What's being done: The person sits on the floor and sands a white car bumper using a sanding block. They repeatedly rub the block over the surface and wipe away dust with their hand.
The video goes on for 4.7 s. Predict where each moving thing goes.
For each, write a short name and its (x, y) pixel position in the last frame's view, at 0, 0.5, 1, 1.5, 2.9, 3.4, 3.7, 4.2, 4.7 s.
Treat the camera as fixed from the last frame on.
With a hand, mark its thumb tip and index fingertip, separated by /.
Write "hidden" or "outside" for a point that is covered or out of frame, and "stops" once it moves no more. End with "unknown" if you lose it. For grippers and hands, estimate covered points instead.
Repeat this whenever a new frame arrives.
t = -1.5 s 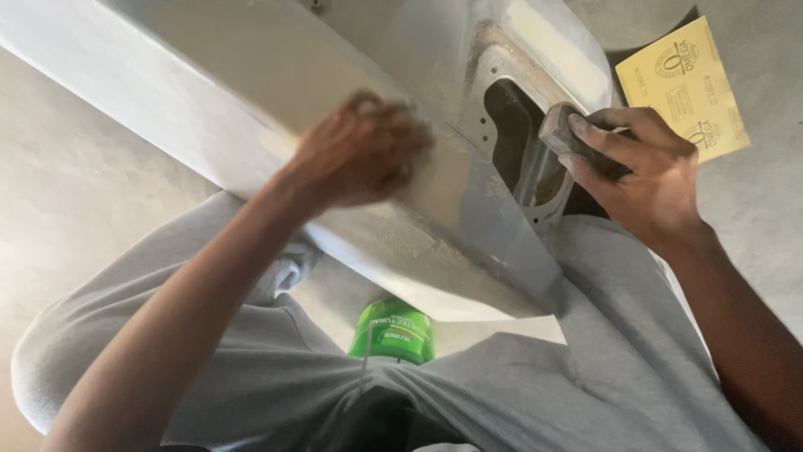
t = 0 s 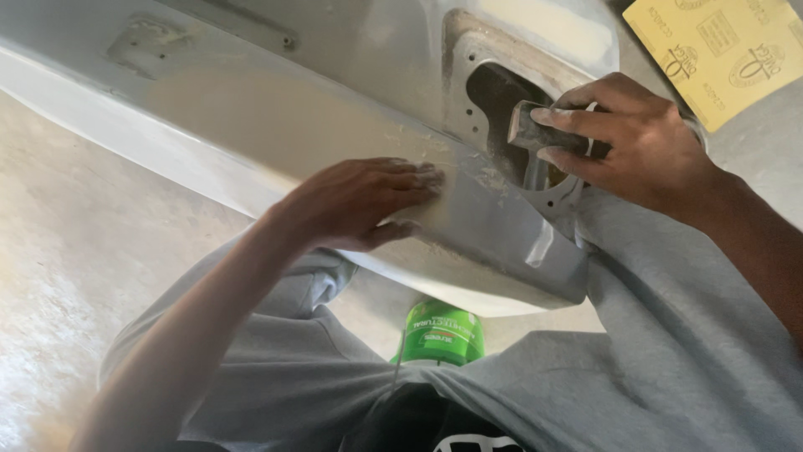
dark gray sanding block: (550, 131) (550, 133) (538, 140) (527, 141) (524, 135) (521, 138) (518, 139) stops
left hand: (415, 232)/(431, 194) (398, 225)/(413, 183) (389, 243)/(410, 204) (424, 243)/(440, 196) (287, 167)/(284, 122) (373, 227)/(375, 163) (357, 211)/(354, 152) (302, 190)/(288, 137) (390, 252)/(384, 181)
right hand: (553, 159)/(546, 119) (553, 161)/(544, 124) (541, 166)/(529, 131) (527, 167)/(515, 131) (531, 164)/(518, 128) (525, 165)/(512, 130) (522, 167)/(508, 131) (526, 168)/(511, 133) (519, 167)/(506, 132)

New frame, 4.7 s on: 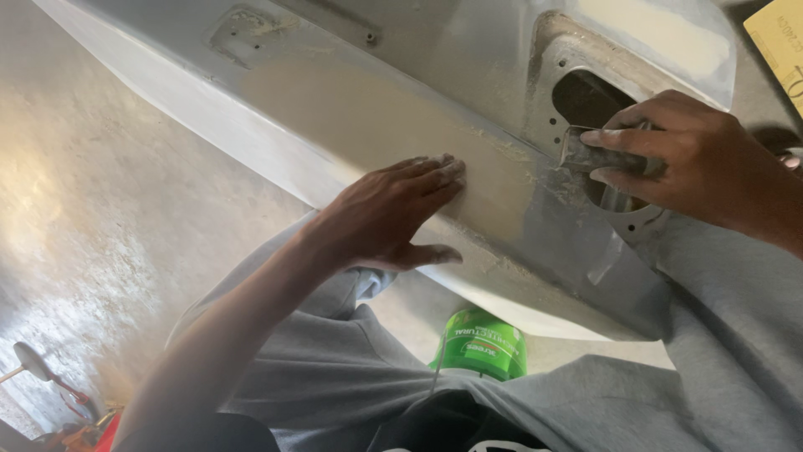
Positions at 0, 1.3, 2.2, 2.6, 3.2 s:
dark gray sanding block: (602, 152) (607, 151) (606, 153) (600, 155) (498, 174)
left hand: (455, 257)/(456, 183) (438, 230)/(436, 169) (406, 201)/(398, 149) (451, 259)/(451, 190) (279, 43)/(299, 69)
right hand: (605, 182)/(595, 144) (609, 181)/(600, 143) (610, 184)/(598, 146) (602, 181)/(592, 146) (497, 193)/(476, 166)

